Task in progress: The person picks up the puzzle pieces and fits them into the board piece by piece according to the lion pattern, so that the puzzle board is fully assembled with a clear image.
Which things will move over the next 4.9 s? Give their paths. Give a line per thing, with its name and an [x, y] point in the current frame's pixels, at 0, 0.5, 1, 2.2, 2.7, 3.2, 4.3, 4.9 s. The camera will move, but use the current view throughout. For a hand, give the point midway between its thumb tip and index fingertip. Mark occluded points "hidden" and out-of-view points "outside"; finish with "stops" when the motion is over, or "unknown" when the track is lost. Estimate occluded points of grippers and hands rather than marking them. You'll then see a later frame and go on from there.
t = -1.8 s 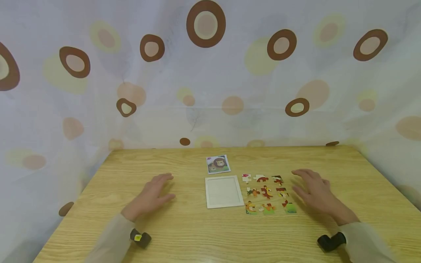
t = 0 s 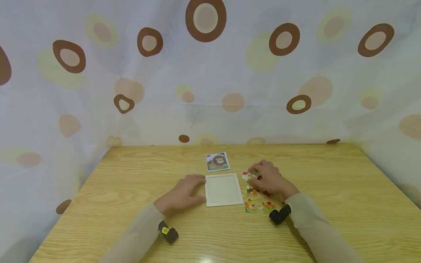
white puzzle piece with pink mark: [246, 175] [247, 176] [246, 174] [219, 180] [215, 182] stops
right hand: [251, 174] [251, 175] [250, 173] [224, 175] [220, 177] [219, 176] [235, 170] [260, 173]

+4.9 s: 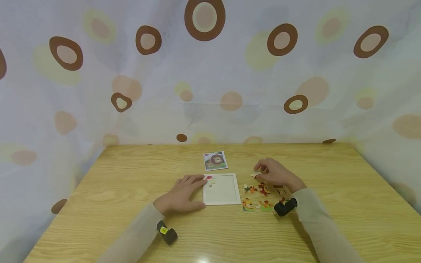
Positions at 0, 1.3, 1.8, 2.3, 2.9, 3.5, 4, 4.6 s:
white puzzle piece with brown mane top: [256, 175] [256, 172] [246, 173] [237, 175] [228, 176] [220, 179] stops
right hand: [257, 172] [259, 172] [250, 169] [240, 170] [232, 171] [224, 174] stops

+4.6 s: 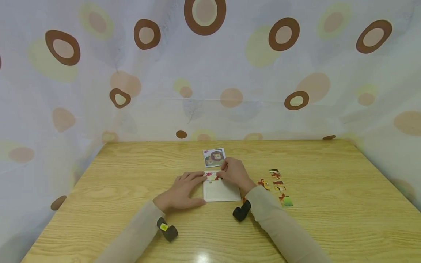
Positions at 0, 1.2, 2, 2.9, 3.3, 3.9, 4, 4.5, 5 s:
puzzle piece with dark tree corner: [275, 173] [275, 173] hidden [273, 169] [266, 168] [249, 168] [246, 169] [233, 174] [228, 175]
right hand: [224, 170] [233, 166] [270, 169] [274, 170] [269, 164] [254, 164] [251, 165] [237, 168] [233, 171]

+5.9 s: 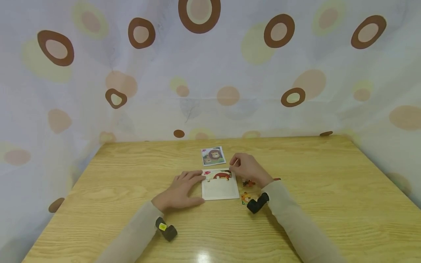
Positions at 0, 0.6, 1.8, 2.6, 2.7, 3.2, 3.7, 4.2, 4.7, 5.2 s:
puzzle piece with dark green bush and orange patch: [248, 183] [246, 181] [245, 177] [231, 179] [228, 179] [214, 183] stops
right hand: [235, 166] [246, 179] [245, 172] [231, 173] [228, 174] [218, 179] [213, 179] [215, 179] [227, 178] [254, 173]

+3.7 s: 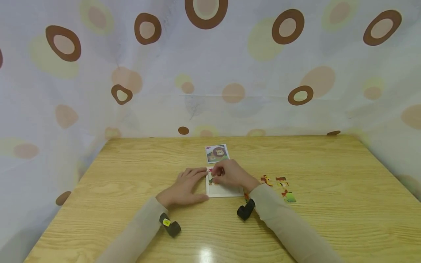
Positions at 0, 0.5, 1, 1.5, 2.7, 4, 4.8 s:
puzzle piece with lion face and mane: [266, 180] [266, 180] [266, 180] [266, 180] [263, 177] [227, 180] [224, 180]
right hand: [217, 177] [219, 177] [231, 176] [259, 172] [265, 175] [230, 172] [225, 174]

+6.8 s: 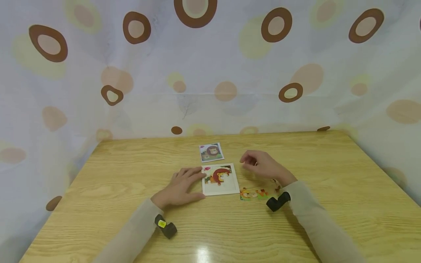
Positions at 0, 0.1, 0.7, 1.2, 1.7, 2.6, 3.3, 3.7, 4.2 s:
cream puzzle piece with brown edges: [275, 181] [275, 181] [274, 176] [274, 177] [259, 170] [234, 176] [230, 175] stops
right hand: [245, 163] [249, 164] [275, 176] [277, 177] [261, 165] [238, 170] [231, 168] [233, 171] [233, 173]

